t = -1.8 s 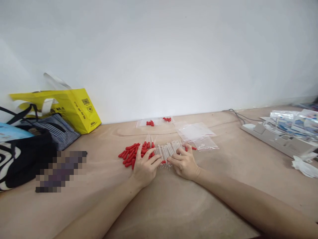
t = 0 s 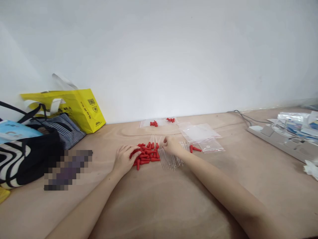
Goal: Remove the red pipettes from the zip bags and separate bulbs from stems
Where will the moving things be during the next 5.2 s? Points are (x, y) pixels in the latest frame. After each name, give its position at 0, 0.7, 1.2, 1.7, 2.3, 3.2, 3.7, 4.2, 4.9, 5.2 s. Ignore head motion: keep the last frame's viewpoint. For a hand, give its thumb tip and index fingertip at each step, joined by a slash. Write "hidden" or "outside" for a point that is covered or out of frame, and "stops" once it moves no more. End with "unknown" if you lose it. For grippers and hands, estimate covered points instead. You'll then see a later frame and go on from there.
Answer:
red pipette bulb: (157, 145) (158, 143) (172, 163) (165, 159) (167, 163) (156, 159) (130, 147) (131, 149) hidden hidden
clear pipette stem: (157, 139) (156, 136) (179, 156) (172, 160) (174, 163) (177, 160) (165, 147) (161, 152) hidden hidden
left hand: (140, 151)/(140, 150) (136, 149)/(137, 148) (176, 168)/(174, 162) (163, 159)/(166, 156) (167, 162)/(169, 163) (157, 162)/(160, 163) (133, 148)/(129, 148) (132, 148)/(131, 150) (158, 141)/(155, 142) (158, 140)/(155, 139)
right hand: (165, 145)/(164, 144) (158, 141)/(160, 145) (174, 160)/(174, 160) (176, 161)/(172, 156) (177, 161)/(171, 163) (179, 159)/(176, 160) (166, 146)/(164, 145) (161, 148)/(160, 147) (177, 172)/(176, 150) (166, 174)/(164, 147)

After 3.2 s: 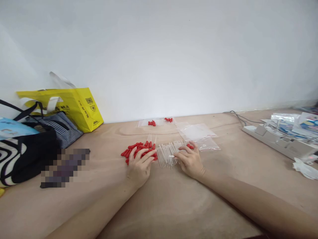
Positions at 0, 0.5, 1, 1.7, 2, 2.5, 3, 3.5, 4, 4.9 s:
red pipette bulb: (153, 157) (128, 145) (129, 148) hidden hidden hidden hidden hidden hidden hidden
clear pipette stem: (173, 157) (162, 145) (159, 150) hidden hidden hidden hidden hidden hidden hidden
red pipette bulb: (154, 146) (154, 146) (154, 146) hidden hidden hidden (156, 158) (160, 161) (161, 164) (141, 146)
clear pipette stem: (156, 139) (156, 139) (156, 139) (156, 139) (156, 139) (155, 132) (163, 157) (167, 160) (168, 162) (186, 141)
left hand: (154, 160)/(157, 161) (131, 146)/(127, 146) (130, 147)/(129, 149) (156, 140)/(152, 141) (156, 139)/(153, 138) (154, 132)/(152, 132) (157, 159)/(157, 161) (161, 161)/(163, 160) (161, 164)/(161, 164) (140, 151)/(144, 147)
right hand: (176, 157)/(173, 158) (163, 145)/(162, 144) (159, 147)/(158, 145) (174, 170)/(174, 148) (163, 172)/(161, 145) (159, 163)/(160, 143) (172, 162)/(170, 154) (170, 160)/(168, 160) (170, 162)/(169, 163) (186, 138)/(186, 142)

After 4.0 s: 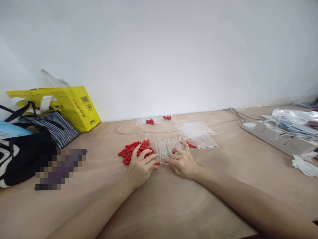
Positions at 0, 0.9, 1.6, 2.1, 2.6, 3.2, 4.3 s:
red pipette bulb: (158, 163) (138, 146) hidden hidden hidden hidden hidden
clear pipette stem: (164, 163) (184, 140) hidden hidden hidden hidden hidden
clear pipette with red bulb: (145, 141) (145, 141) (145, 141) (144, 134) (143, 128) (157, 162) (160, 164)
left hand: (158, 163)/(158, 164) (137, 151)/(141, 147) (135, 147)/(137, 146) unknown
right hand: (167, 162)/(166, 163) (184, 137)/(184, 140) (186, 147)/(184, 146) (188, 147)/(186, 147) (188, 145)/(186, 146) (165, 162)/(162, 158) (168, 163)/(165, 164)

